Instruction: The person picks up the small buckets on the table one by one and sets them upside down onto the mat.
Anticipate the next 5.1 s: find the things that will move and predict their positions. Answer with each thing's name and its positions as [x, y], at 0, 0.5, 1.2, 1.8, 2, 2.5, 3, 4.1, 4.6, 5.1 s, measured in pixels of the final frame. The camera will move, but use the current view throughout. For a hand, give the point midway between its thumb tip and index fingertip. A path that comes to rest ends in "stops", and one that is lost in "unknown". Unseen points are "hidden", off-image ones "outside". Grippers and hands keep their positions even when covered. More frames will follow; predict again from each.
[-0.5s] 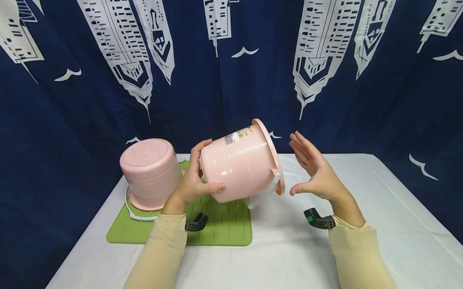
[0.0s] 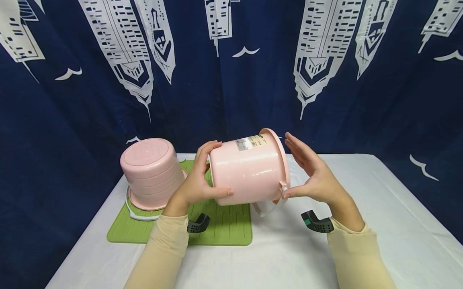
pink plastic bucket: [250, 169] [258, 178] stops
left hand: [231, 167] [242, 174] [246, 177] [245, 177] [245, 177] [245, 176] [242, 173] [238, 173] [244, 173] [249, 177]
right hand: [290, 167] [281, 171] [271, 178] [269, 178] [268, 178] [268, 178] [271, 174] [274, 172] [276, 172] [268, 182]

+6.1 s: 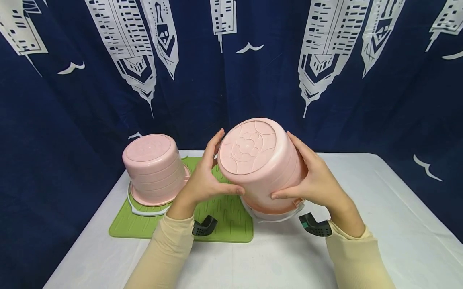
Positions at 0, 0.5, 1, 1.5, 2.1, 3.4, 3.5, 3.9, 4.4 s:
pink plastic bucket: [262, 167] [256, 169] [261, 167] [270, 169] [257, 171] [226, 167] [225, 167] [222, 174] [220, 175]
left hand: [236, 157] [234, 155] [245, 159] [245, 158] [242, 163] [219, 150] [219, 152] [215, 159] [212, 159]
right hand: [283, 165] [278, 168] [287, 162] [295, 162] [288, 165] [295, 155] [294, 156] [289, 156] [283, 158]

